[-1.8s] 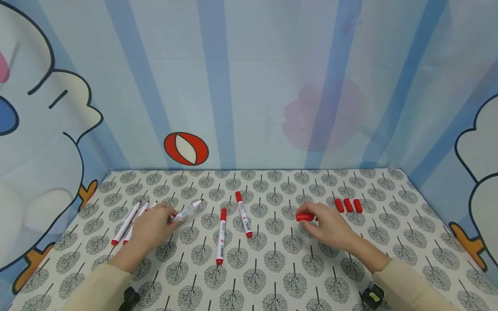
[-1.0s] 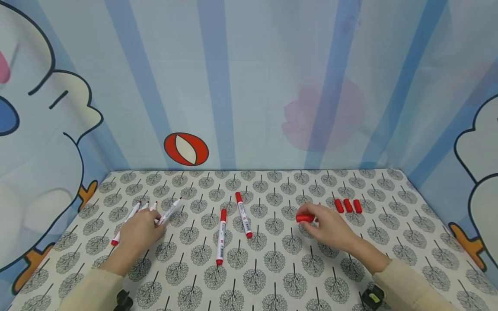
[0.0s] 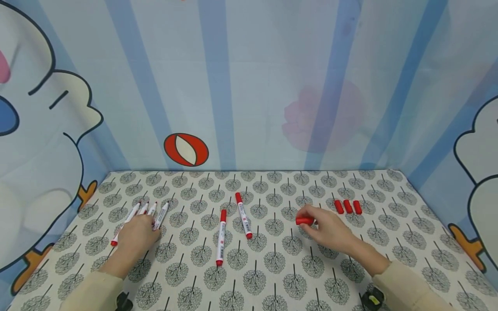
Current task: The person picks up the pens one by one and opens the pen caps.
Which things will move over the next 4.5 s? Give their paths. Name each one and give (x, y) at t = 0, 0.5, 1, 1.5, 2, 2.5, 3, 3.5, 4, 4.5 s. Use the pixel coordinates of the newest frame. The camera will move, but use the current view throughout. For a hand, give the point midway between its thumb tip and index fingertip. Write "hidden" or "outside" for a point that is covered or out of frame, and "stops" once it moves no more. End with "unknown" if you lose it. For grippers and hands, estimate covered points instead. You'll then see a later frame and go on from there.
red pen cap: (305, 221) (307, 220) (309, 220) (314, 218) (324, 212) (338, 205) (352, 202) (363, 199) (372, 199) (370, 202)
left hand: (162, 227) (162, 226) (161, 226) (161, 220) (169, 213) (181, 215) (193, 219) (203, 222) (209, 224) (211, 224)
right hand: (294, 217) (296, 217) (297, 218) (304, 214) (313, 209) (325, 202) (340, 196) (350, 195) (358, 197) (359, 201)

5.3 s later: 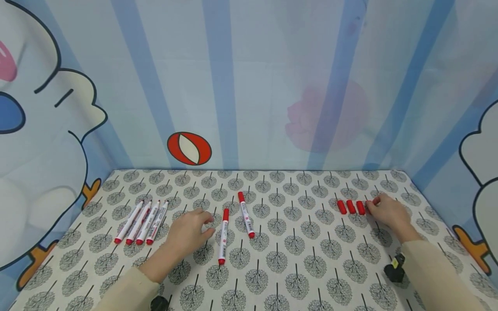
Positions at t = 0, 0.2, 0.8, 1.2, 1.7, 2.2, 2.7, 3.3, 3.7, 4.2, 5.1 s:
white marker pen with red end: (224, 238) (224, 238) (224, 238) (224, 238) (224, 238) (224, 238) (224, 235) (220, 228) (218, 227) (220, 222) (242, 219)
red pen cap: (226, 214) (226, 214) (226, 214) (226, 214) (226, 214) (226, 214) (226, 214) (227, 214) (227, 214) (232, 211) (258, 215)
left hand: (216, 220) (216, 220) (219, 219) (222, 219) (225, 221) (227, 223) (228, 225) (222, 230) (216, 229) (218, 221) (237, 216)
right hand: (362, 202) (363, 200) (360, 195) (351, 194) (339, 193) (325, 195) (314, 198) (302, 204) (300, 206) (298, 207) (290, 211)

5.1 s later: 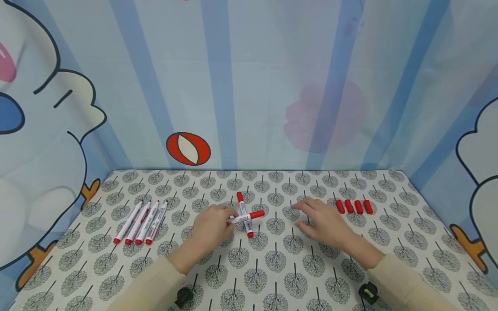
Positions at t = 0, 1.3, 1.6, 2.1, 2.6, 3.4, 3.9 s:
white marker pen with red end: (240, 219) (260, 218) (262, 220) (263, 221) (263, 220) (263, 217) (254, 214)
red pen cap: (257, 214) (277, 218) (280, 219) (283, 219) (283, 218) (283, 215) (294, 213)
left hand: (235, 216) (252, 215) (254, 215) (256, 216) (255, 216) (255, 213) (246, 210)
right hand: (289, 210) (273, 213) (272, 214) (273, 216) (274, 215) (274, 213) (283, 210)

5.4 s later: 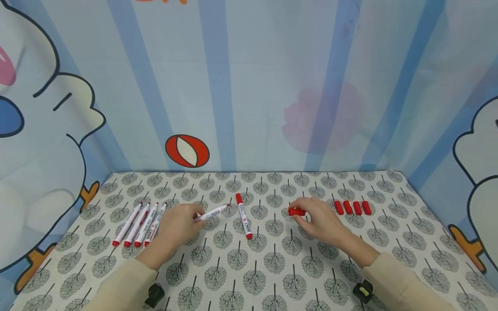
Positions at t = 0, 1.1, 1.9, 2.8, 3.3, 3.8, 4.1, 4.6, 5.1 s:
white marker pen with red end: (211, 213) (178, 213) (172, 215) (169, 215) (168, 215) (165, 219) stops
red pen cap: (296, 212) (298, 213) (298, 215) (299, 215) (298, 215) (303, 212) (308, 209) (322, 205) (342, 200)
left hand: (207, 214) (178, 220) (172, 219) (171, 218) (171, 215) (178, 212) (186, 213) (197, 216) (205, 218)
right hand: (287, 208) (288, 209) (288, 210) (288, 211) (289, 211) (293, 208) (298, 205) (312, 201) (331, 196)

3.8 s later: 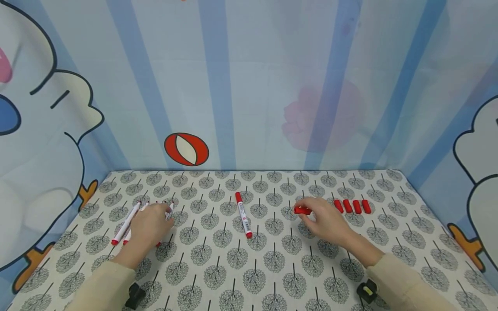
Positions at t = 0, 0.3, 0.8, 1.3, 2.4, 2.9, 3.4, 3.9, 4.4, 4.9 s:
red pen cap: (303, 211) (308, 208) (322, 204) (342, 198) (376, 196) (378, 201) (376, 203) stops
left hand: (177, 211) (185, 212) (197, 215) (205, 217) (212, 216) (223, 212) (229, 211) (229, 210) (233, 207) (239, 207)
right hand: (293, 207) (298, 204) (312, 200) (331, 195) (363, 195) (368, 200) (367, 203) (368, 201) (369, 199) (354, 190)

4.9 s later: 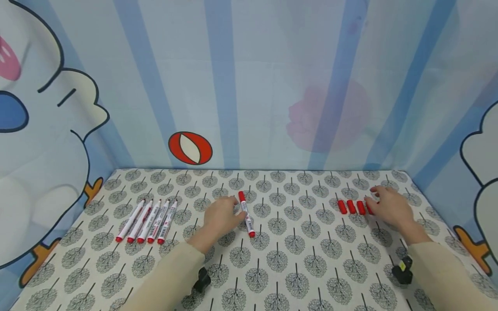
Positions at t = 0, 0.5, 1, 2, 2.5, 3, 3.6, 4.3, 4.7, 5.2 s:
white marker pen with red cap: (247, 214) (246, 213) (246, 214) (247, 209) (249, 211) (250, 212) (255, 212) (262, 217) (266, 220) (268, 220)
left hand: (242, 206) (246, 209) (249, 209) (241, 214) (240, 216) (240, 211) (244, 210) (248, 214) (255, 216) (256, 217)
right hand: (359, 191) (341, 187) (324, 189) (310, 194) (307, 196) (305, 197) (296, 200) (281, 209) (276, 214) (277, 217)

